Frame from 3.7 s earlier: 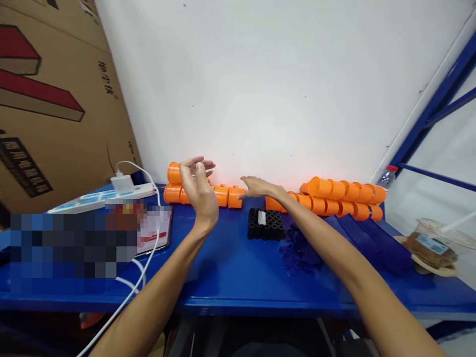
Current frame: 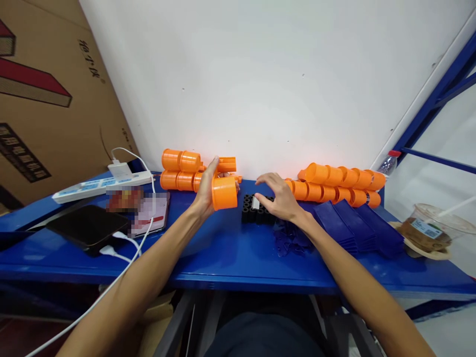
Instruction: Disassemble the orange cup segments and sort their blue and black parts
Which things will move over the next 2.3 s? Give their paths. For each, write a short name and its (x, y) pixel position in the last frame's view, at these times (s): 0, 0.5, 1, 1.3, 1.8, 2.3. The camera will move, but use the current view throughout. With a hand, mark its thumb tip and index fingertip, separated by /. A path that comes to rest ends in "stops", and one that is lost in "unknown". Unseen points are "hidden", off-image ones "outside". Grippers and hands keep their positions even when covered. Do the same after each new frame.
orange cup segment: hidden (260, 161) (209, 157) (203, 160) stops
right hand: (255, 197)/(253, 190) (255, 179)/(261, 150) (212, 168)/(212, 156) (207, 170)/(207, 157) (229, 153)/(231, 143) (286, 199)/(280, 186)

